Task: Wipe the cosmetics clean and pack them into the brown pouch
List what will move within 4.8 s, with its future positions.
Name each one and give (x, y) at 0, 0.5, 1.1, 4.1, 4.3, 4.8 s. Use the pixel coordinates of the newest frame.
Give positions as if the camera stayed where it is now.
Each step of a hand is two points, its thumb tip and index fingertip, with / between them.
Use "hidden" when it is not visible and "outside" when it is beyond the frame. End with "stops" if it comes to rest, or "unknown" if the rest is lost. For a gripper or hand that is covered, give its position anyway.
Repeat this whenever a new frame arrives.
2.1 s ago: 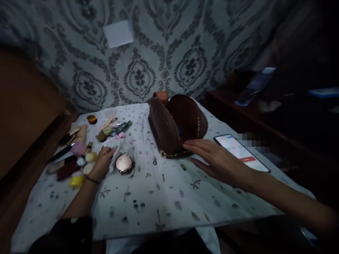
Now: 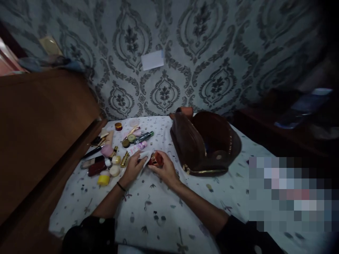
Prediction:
dark red jar with rose-gold lid: (156, 159) (152, 157) (148, 153) stops
small jar with yellow lid: (104, 179) (104, 179) (104, 179) (104, 179) (104, 179) (115, 168)
left hand: (147, 157)/(149, 156) (142, 154)/(142, 157) (141, 156)/(142, 154) (141, 155)/(141, 158) (141, 155)/(142, 156) (142, 154)/(141, 154)
right hand: (149, 165)/(154, 152) (147, 161)/(151, 149) (157, 168)/(154, 152) (194, 118)/(190, 114) (146, 143)/(142, 139) (98, 187)/(99, 192)

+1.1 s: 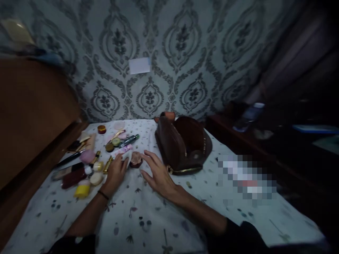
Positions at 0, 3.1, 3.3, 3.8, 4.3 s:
small jar with yellow lid: (83, 189) (83, 189) (83, 189) (97, 175) (112, 160)
right hand: (145, 169)/(141, 154) (177, 121)/(174, 118) (135, 145)/(130, 141) (79, 196)/(80, 202) (110, 162)/(110, 154)

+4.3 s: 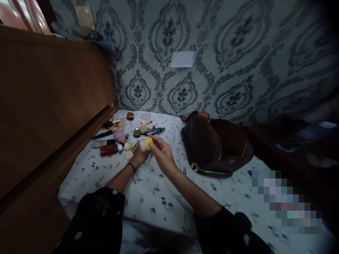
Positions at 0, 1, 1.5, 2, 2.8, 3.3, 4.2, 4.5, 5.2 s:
small jar with yellow lid: (146, 144) (159, 161) (157, 156) (156, 154) (160, 153) (159, 154) (158, 156) stops
right hand: (146, 144)/(144, 138) (160, 167)/(163, 156) (157, 161)/(162, 153) (159, 161)/(162, 151) (161, 157)/(162, 150) (161, 160)/(161, 151) (158, 161)/(161, 154) (158, 163)/(160, 152) (158, 164)/(160, 153)

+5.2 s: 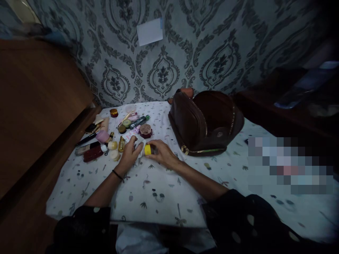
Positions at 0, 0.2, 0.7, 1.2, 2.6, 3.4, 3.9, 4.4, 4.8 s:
left hand: (142, 143)/(138, 145) (142, 143)/(138, 145) (142, 144)/(137, 146) (142, 145)/(138, 147) (136, 150)/(144, 145) stops

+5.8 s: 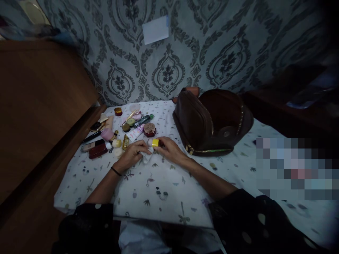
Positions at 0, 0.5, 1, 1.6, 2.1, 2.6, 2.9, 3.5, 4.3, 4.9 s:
white wipe: (147, 155) (139, 151) (140, 150) (141, 148) (142, 147) (144, 148) (146, 150) (153, 148) (147, 147) (141, 146)
small jar with yellow lid: (154, 143) (153, 146) (155, 143) (154, 145) (151, 149) (152, 150) (152, 150) (153, 144) (154, 140) (153, 143)
left hand: (139, 155)/(153, 155) (136, 150)/(145, 146) (136, 150)/(145, 146) (137, 149)/(145, 143) (138, 148)/(146, 143) (139, 150)/(149, 145) (140, 150)/(151, 147) (143, 152)/(154, 155) (138, 152)/(149, 151) (136, 148)/(145, 146)
right hand: (154, 147)/(154, 141) (154, 150)/(152, 143) (155, 147)/(154, 139) (152, 151)/(151, 142) (151, 155)/(149, 145) (150, 154)/(150, 147) (151, 155)/(151, 149) (153, 152)/(150, 143) (153, 148)/(152, 139) (152, 153)/(150, 141)

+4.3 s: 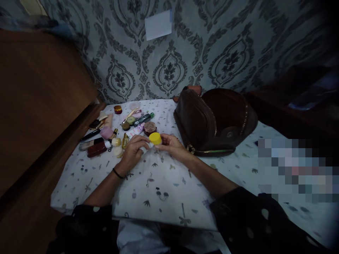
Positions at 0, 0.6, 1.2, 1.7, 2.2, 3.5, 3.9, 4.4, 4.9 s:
white wipe: (148, 147) (141, 146) (145, 147) (146, 145) (146, 150) (143, 155) (202, 154) (220, 163) (237, 171)
small jar with yellow lid: (155, 139) (153, 143) (154, 145) (156, 142) (158, 140) (157, 142) (244, 90) (239, 109) (219, 132)
left hand: (138, 151)/(149, 151) (137, 148)/(146, 145) (139, 148)/(150, 146) (141, 145)/(149, 141) (145, 147)/(150, 142) (151, 142)/(145, 141) (199, 153)/(211, 157) (223, 156)/(229, 157) (228, 159)/(230, 159)
right hand: (154, 147)/(152, 138) (153, 152)/(151, 141) (152, 153)/(150, 141) (153, 150)/(154, 138) (153, 148)/(155, 139) (154, 152)/(155, 136) (232, 102)/(238, 86) (233, 116)/(235, 106) (225, 137)/(216, 131)

